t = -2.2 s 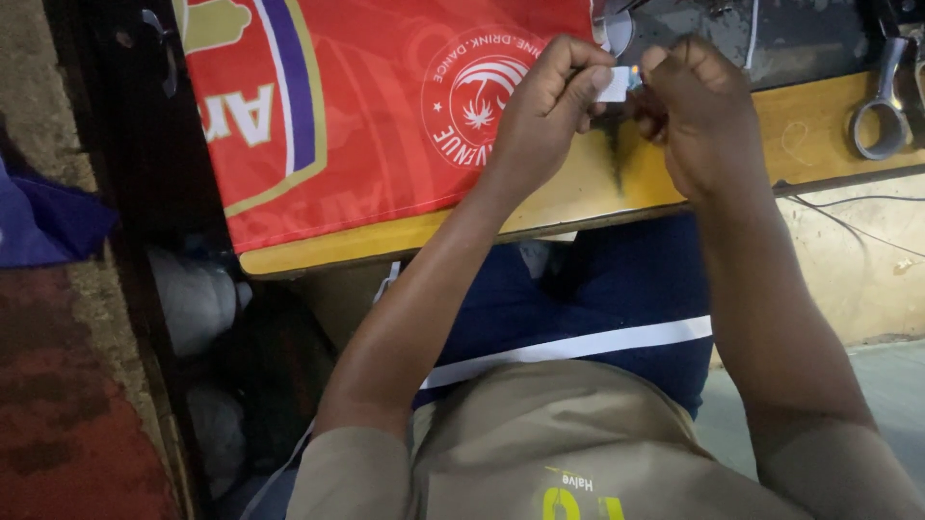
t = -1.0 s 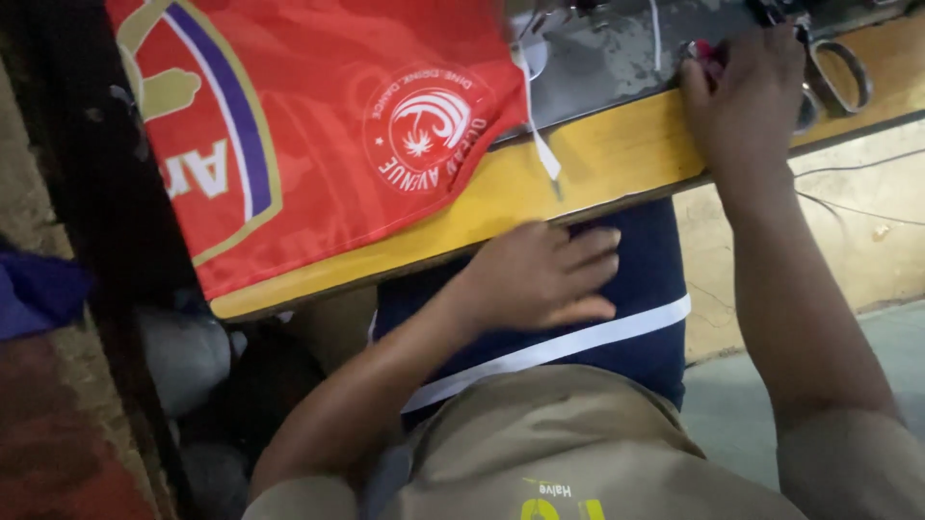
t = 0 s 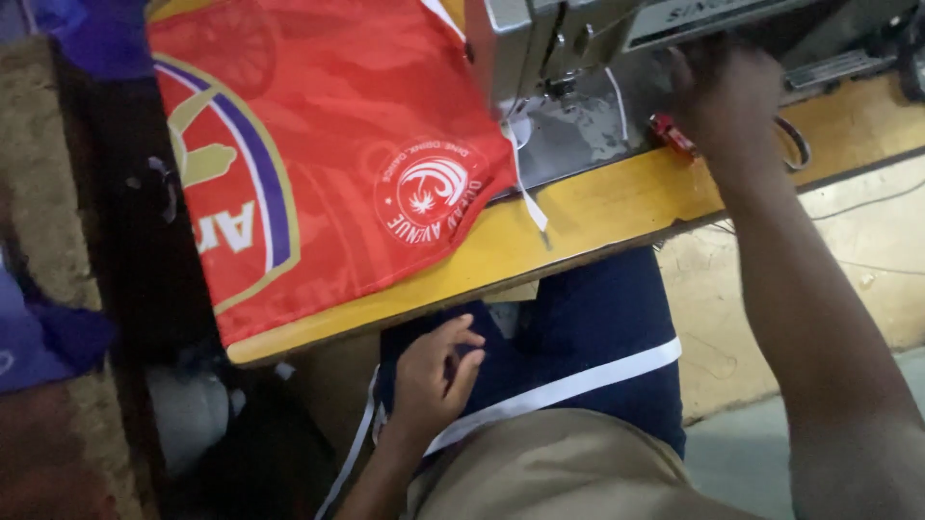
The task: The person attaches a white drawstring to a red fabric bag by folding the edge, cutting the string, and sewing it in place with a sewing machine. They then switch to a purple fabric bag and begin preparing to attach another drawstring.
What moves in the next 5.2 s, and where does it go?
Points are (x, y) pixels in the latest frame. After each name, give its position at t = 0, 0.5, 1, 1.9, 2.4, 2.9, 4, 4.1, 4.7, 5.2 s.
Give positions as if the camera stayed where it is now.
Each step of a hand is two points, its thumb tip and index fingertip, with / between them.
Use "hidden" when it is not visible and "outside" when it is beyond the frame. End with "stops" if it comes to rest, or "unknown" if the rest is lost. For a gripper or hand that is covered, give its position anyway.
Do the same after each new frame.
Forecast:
red printed fabric bag with white edging: (325, 159) (325, 159) (325, 159) (325, 159) (325, 159) (325, 159) (325, 159) (325, 159) (325, 159) (337, 215)
short white drawstring: (668, 117) (700, 196) (561, 296) (538, 308) (543, 307) (539, 312) (545, 320) (541, 323) (534, 333) (520, 343)
left hand: (479, 350)/(473, 320) (571, 328)/(583, 315) (543, 295)/(558, 286) (542, 316)/(553, 302) (547, 318)/(557, 305) (541, 326)/(548, 306) (513, 322)/(519, 317) (509, 323)/(511, 318) (527, 333)/(526, 335) (511, 345)/(510, 344)
right hand: (673, 50)/(689, 63) (669, 242)/(667, 243) (584, 323)/(577, 321) (560, 313)/(552, 304) (556, 315)/(554, 322) (554, 318)/(556, 332) (572, 308)/(563, 292) (577, 304)/(565, 296) (583, 262)/(582, 265) (497, 196)/(489, 184)

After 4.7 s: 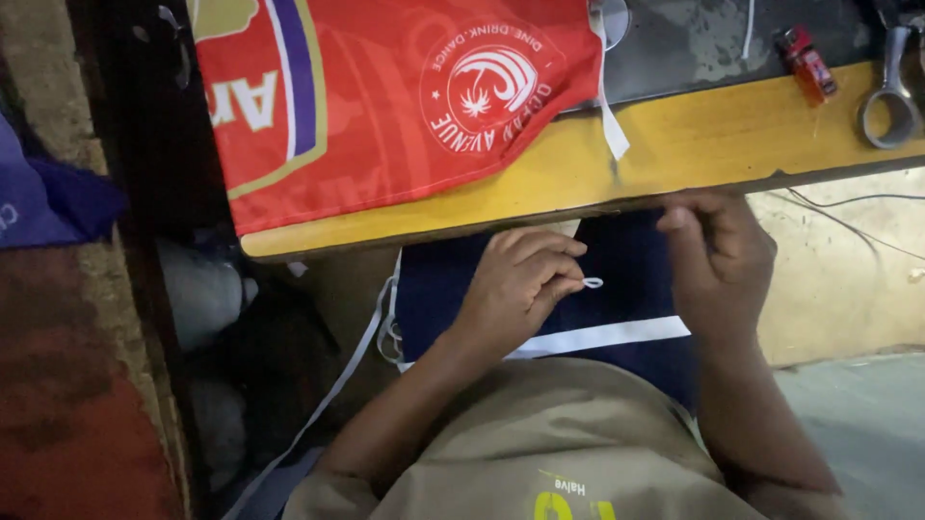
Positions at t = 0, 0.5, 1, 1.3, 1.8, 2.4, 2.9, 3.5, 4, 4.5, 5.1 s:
red printed fabric bag with white edging: (390, 87) (387, 103) (397, 112) (403, 115) (403, 120) stops
short white drawstring: (590, 282) (573, 290) (565, 242) (575, 230) (578, 210) (603, 226) (609, 223) (612, 219) (612, 219) (602, 209) (618, 179)
left hand: (582, 281)/(579, 282) (563, 290)/(561, 289) (551, 246)/(551, 236) (558, 230)/(557, 225) (573, 197)/(580, 179) (592, 188)/(598, 182) (592, 190)/(605, 175) (599, 188)/(609, 175) (604, 190)/(607, 177) (606, 194)/(600, 187) (623, 137)/(617, 136)
right hand: (672, 209)/(667, 213) (578, 111)/(575, 94) (615, 176)/(618, 164) (620, 117)/(638, 114) (629, 133)/(637, 143) (632, 146)/(639, 154) (630, 152)/(638, 161) (632, 153)/(641, 161) (617, 92)/(641, 122) (629, 143)/(636, 140) (635, 144)/(632, 147)

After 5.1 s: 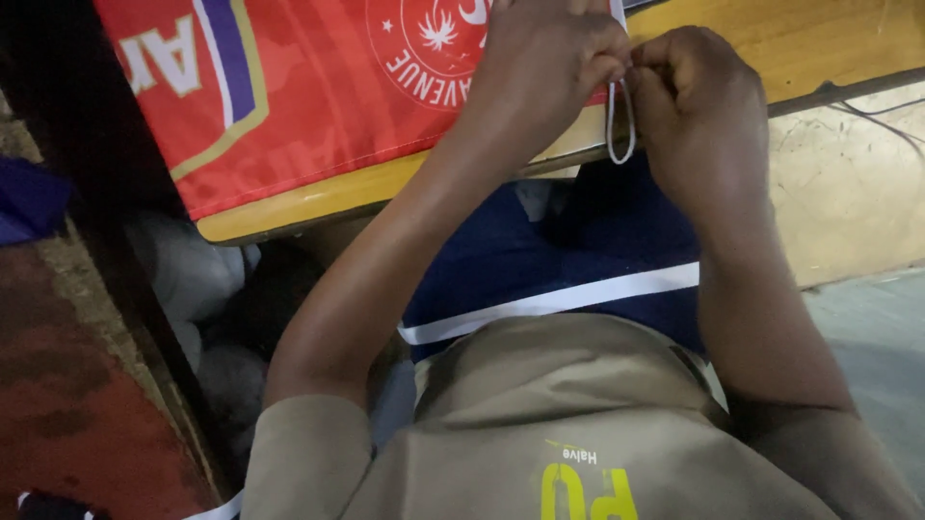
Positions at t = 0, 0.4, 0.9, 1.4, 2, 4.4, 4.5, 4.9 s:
red printed fabric bag with white edging: (340, 79) (339, 82) (336, 88) (340, 96) (337, 91) (340, 92) (341, 85) outside
short white drawstring: (620, 118) (617, 120) (617, 121) (617, 124) (615, 124) (615, 64) (622, 62) hidden
left hand: (625, 62)/(618, 61) (616, 66)/(606, 73) (594, 82)/(587, 78) (600, 73)/(590, 70) (592, 72)/(592, 70) unknown
right hand: (641, 71)/(637, 74) (640, 73)/(640, 84) (681, 137)/(676, 145) (567, 215)/(560, 221) (629, 96)/(647, 90) (629, 85)/(640, 101) (628, 83)/(639, 100) (630, 75)/(646, 87)

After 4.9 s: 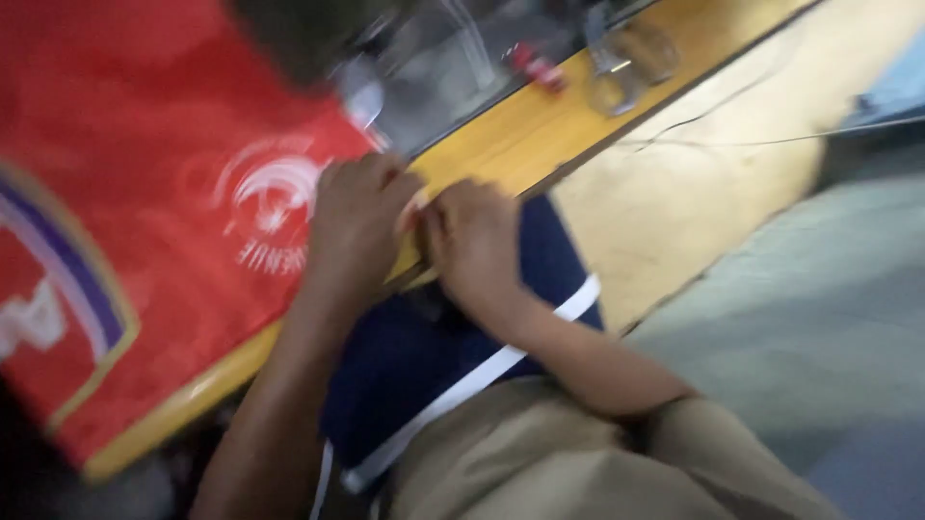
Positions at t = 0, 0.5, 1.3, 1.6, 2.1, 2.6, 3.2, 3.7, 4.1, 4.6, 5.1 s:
red printed fabric bag with white edging: (166, 217) (152, 177) (168, 266) (179, 270) (189, 283) (187, 292) (185, 297) (185, 300) (189, 296) (186, 289) (179, 281)
short white drawstring: hidden hidden (419, 209) hidden hidden hidden hidden hidden (438, 236) (435, 246) (427, 237)
left hand: (423, 203)/(418, 193) (417, 204)/(425, 196) (411, 201)/(405, 200) (406, 204)/(404, 206) (405, 215)/(406, 205) (404, 220)/(403, 214) (409, 229)/(406, 207) (404, 237)/(418, 215) (411, 241)/(420, 218) (404, 243)/(413, 225) (405, 248)/(409, 220)
right hand: (427, 212)/(441, 216) (430, 216)/(444, 216) (427, 215)/(444, 221) (426, 218)/(439, 221) (428, 214)/(435, 221) (432, 216)/(437, 227) (429, 230)/(434, 228) (444, 251)/(424, 226) (468, 222)/(445, 199) (454, 247)/(422, 216) (408, 182)/(377, 165)

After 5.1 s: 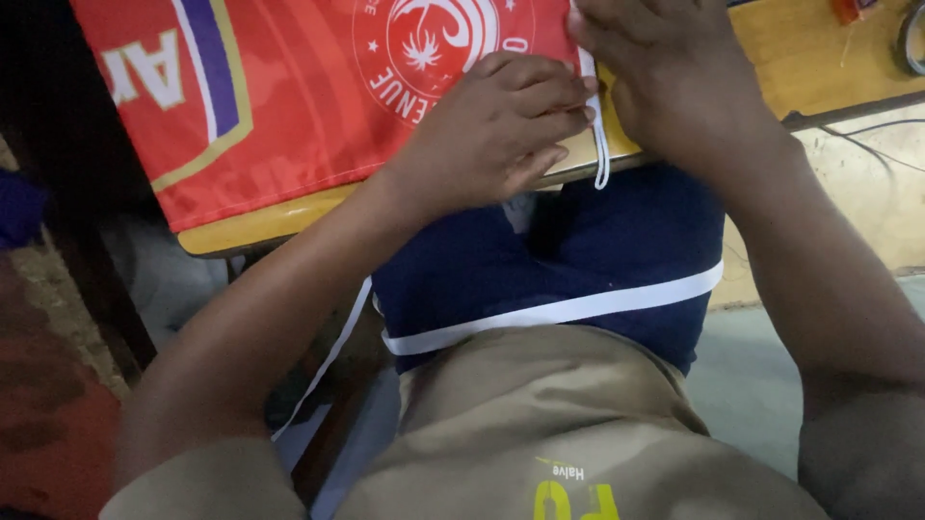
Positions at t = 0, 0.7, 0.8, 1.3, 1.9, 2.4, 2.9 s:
red printed fabric bag with white edging: (311, 90) (310, 83) (306, 81) (308, 66) (299, 56) (294, 51) (289, 38)
short white drawstring: (600, 147) (599, 134) (600, 129) (601, 111) (595, 98) (586, 78) (584, 53)
left hand: (567, 151)/(588, 117) (569, 149)/(583, 105) (569, 143)/(586, 100) (564, 119)/(584, 74) (559, 110)/(583, 53) (552, 92)/(573, 38) (554, 72)/(572, 7)
right hand: (603, 67)/(581, 28) (608, 81)/(571, 47) (616, 77)/(574, 42) (647, 118)/(596, 75) (633, 104)/(594, 59) (633, 87)/(581, 41) (628, 58)/(576, 8)

